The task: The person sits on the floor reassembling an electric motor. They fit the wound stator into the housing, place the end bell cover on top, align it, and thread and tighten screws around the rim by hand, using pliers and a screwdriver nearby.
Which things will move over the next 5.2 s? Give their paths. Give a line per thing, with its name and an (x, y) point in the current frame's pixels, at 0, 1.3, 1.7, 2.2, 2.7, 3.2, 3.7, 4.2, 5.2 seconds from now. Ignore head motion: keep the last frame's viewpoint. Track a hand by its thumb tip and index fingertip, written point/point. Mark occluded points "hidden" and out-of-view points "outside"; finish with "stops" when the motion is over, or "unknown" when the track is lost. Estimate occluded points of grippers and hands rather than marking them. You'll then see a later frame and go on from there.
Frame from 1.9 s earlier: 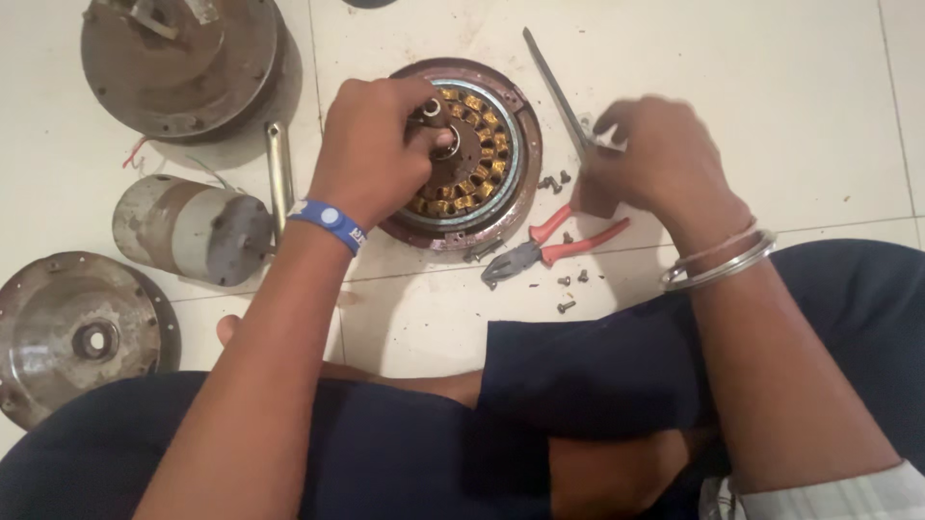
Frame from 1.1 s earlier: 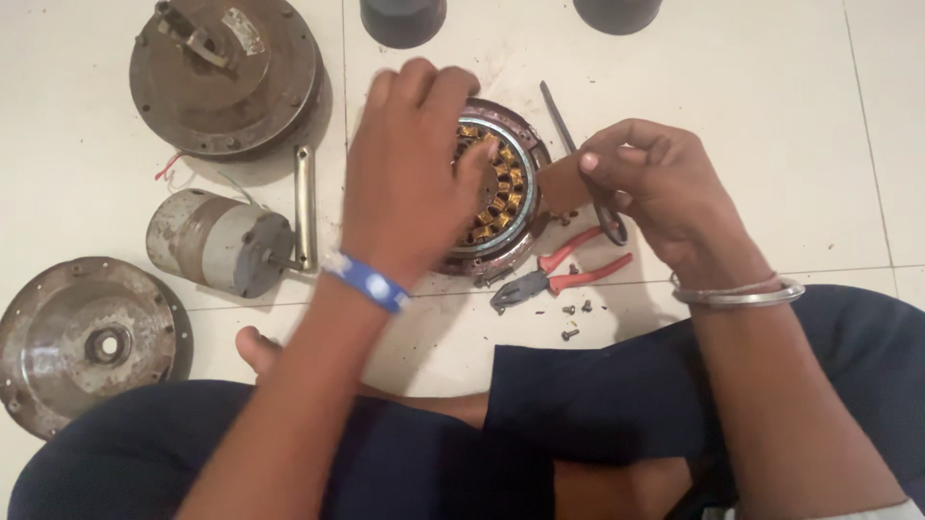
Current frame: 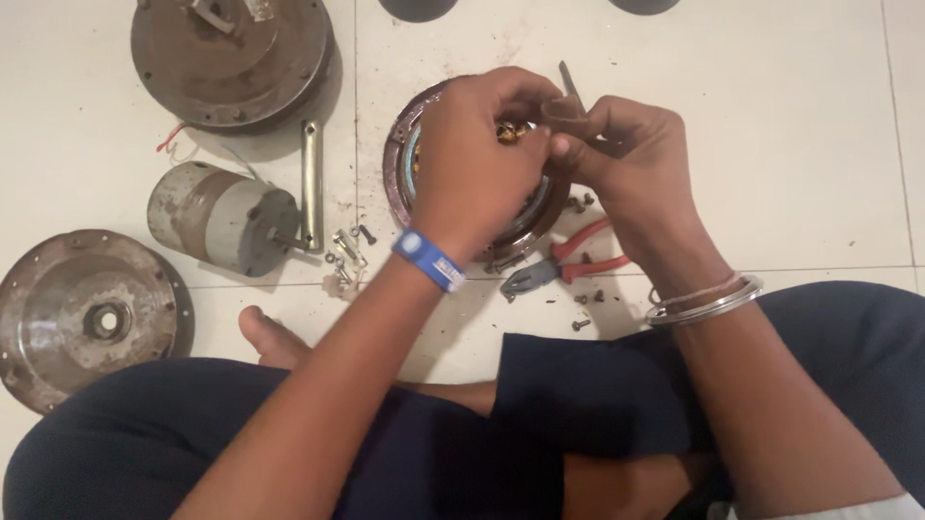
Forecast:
brown sandpaper piece: (564, 118) (520, 137) (520, 136) (521, 132) (526, 148) (521, 127) (529, 138) (526, 133) (521, 148)
left hand: (543, 128)/(561, 98) (468, 159)/(485, 129) (485, 165)/(487, 118) (492, 152)/(487, 101) (490, 165)/(486, 99) (486, 161)/(490, 119) (493, 150)/(499, 109) (492, 161)/(498, 108) (490, 137)/(482, 119)
right hand: (549, 139)/(565, 149) (511, 142)/(513, 132) (506, 140)/(511, 132) (508, 129)/(516, 126) (512, 143)/(520, 141) (504, 122)/(506, 117) (513, 138)/(521, 135) (517, 135)/(517, 123) (506, 143)/(515, 140)

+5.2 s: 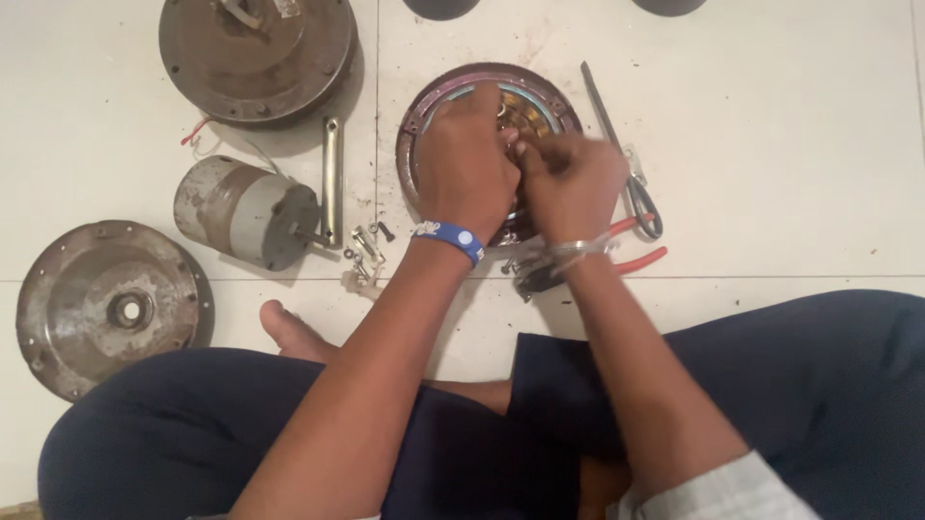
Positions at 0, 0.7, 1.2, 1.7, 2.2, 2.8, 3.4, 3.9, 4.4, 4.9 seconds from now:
brown sandpaper piece: (535, 147) (550, 142) (539, 145) (530, 138) (528, 123) (547, 90) (654, 82) (637, 126) (646, 126) (646, 126)
left hand: (504, 136)/(496, 117) (498, 134)/(497, 104) (495, 143)/(503, 87) (484, 151)/(500, 100) (489, 138)/(507, 96) (484, 152)/(511, 111) (467, 149)/(489, 102) (487, 149)/(507, 90) (511, 156)/(493, 109) (501, 159)/(499, 112)
right hand: (519, 142)/(529, 139) (564, 134)/(568, 136) (548, 140)/(556, 134) (516, 132)/(525, 132) (513, 117)/(522, 109) (558, 55)/(567, 69) (675, 77)/(648, 76) (639, 108)/(691, 70) (604, 122)/(613, 97) (575, 153)/(578, 121)

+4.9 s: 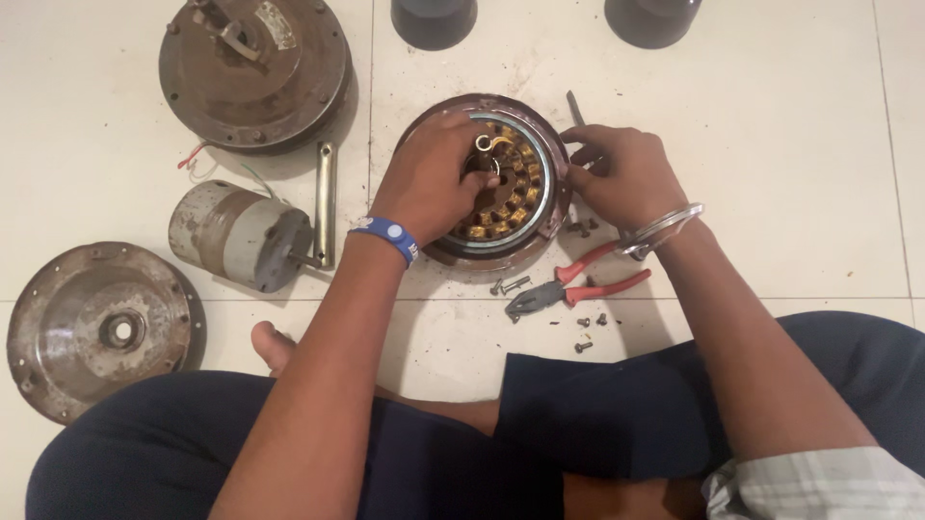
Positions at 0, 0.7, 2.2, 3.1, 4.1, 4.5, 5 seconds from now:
left hand: (493, 179)/(491, 133) (514, 171)/(442, 187) (497, 189)/(497, 129) (501, 182)/(498, 123) (509, 182)/(489, 140) (511, 184)/(493, 132) (189, 187)/(136, 187)
right hand: (566, 173)/(568, 141) (564, 202)/(583, 190) (500, 150)/(491, 121) (486, 160)/(490, 124) (487, 154)/(502, 130) (487, 154)/(503, 131) (495, 135)/(513, 82)

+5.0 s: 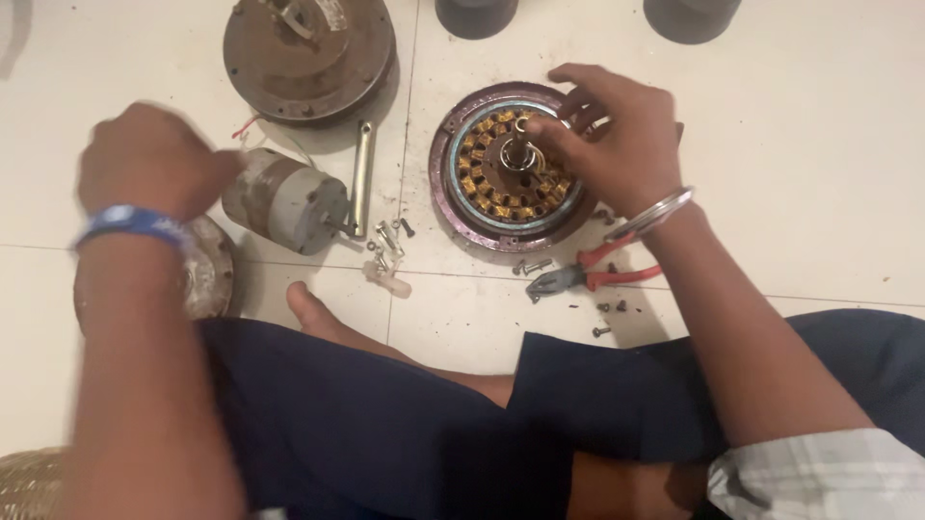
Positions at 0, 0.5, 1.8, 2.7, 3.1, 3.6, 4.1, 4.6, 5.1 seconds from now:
brown end bell cover with red label: (195, 274) (162, 270) (194, 68) (540, 172) (539, 154) (529, 150) (530, 148) (529, 152) (531, 156)
left hand: (237, 165)/(191, 163) (245, 288)/(206, 298) outside/(33, 5) (455, 127)/(445, 158) (445, 124)/(444, 121) (439, 140)/(440, 115) (441, 137)/(445, 109) (439, 145)/(442, 116) (445, 147)/(442, 115)
right hand: (528, 129)/(550, 78) (574, 102)/(586, 66) (570, 99)/(565, 75) (639, 161)/(625, 134) (637, 129)/(622, 113) (624, 130)/(612, 115) (622, 125)/(610, 114) (627, 134)/(615, 121) (621, 140)/(612, 132)

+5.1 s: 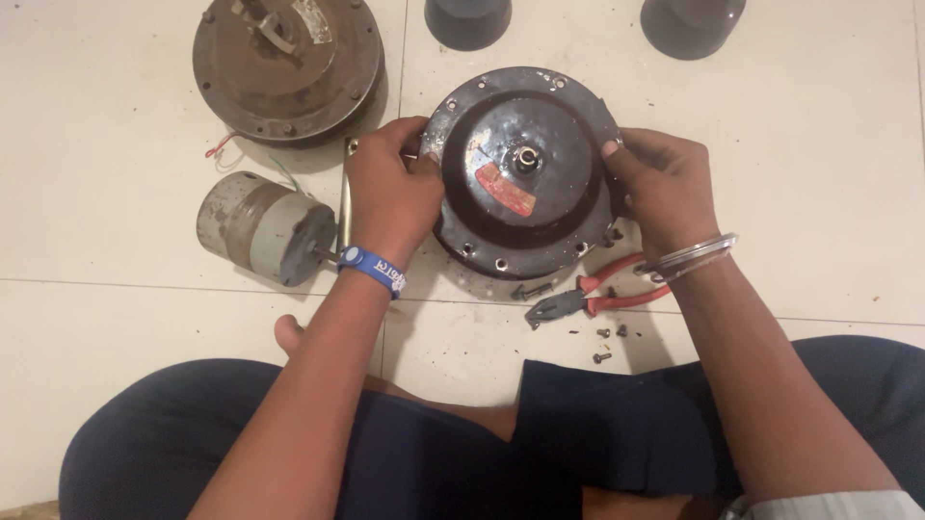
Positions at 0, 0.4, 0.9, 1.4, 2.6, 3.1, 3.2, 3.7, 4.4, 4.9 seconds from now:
brown end bell cover with red label: (523, 170) (523, 174) (623, 100) (694, 89) (594, 129) (519, 180) (513, 180) (491, 172) (491, 176) (493, 168)
motor housing with wound stator: (507, 186) (507, 186) (507, 186) (511, 189) (507, 189) (478, 261) (469, 260) hidden hidden (495, 259)
left hand: (430, 154)/(426, 121) (434, 160)/(430, 130) (436, 102)/(460, 73) (541, 180)/(538, 149) (541, 171)/(547, 150) (496, 170)/(504, 148) (487, 168)/(499, 149) (450, 145)/(473, 152) (464, 138)/(489, 133) (473, 147)/(486, 144)
right hand: (608, 148)/(598, 139) (605, 149)/(596, 137) (714, 119)/(678, 103) (721, 135)/(696, 123) (654, 145)/(621, 134) (598, 147)/(574, 150) (597, 151)/(568, 150) (584, 152)/(559, 153) (575, 159)/(558, 160) (579, 164)/(562, 169)

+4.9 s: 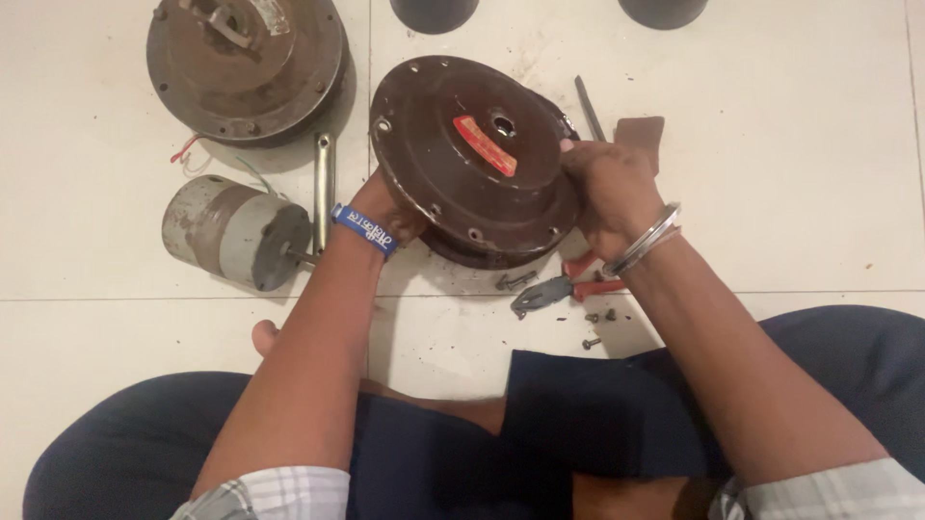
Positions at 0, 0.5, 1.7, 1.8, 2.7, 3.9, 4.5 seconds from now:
brown end bell cover with red label: (478, 155) (481, 164) (487, 170) (480, 169) (484, 173) (490, 160) (498, 160)
left hand: (456, 134)/(469, 131) (447, 138)/(466, 128) (461, 170)/(480, 157) (466, 185)/(483, 174) (456, 129)/(481, 103) (451, 140)/(481, 128) (458, 114)/(487, 85)
right hand: (566, 145)/(549, 151) (570, 149)/(550, 157) (568, 142)/(554, 135) (564, 143)/(553, 126) (567, 142)/(549, 132) (580, 130)/(564, 117) (592, 136)/(571, 127)

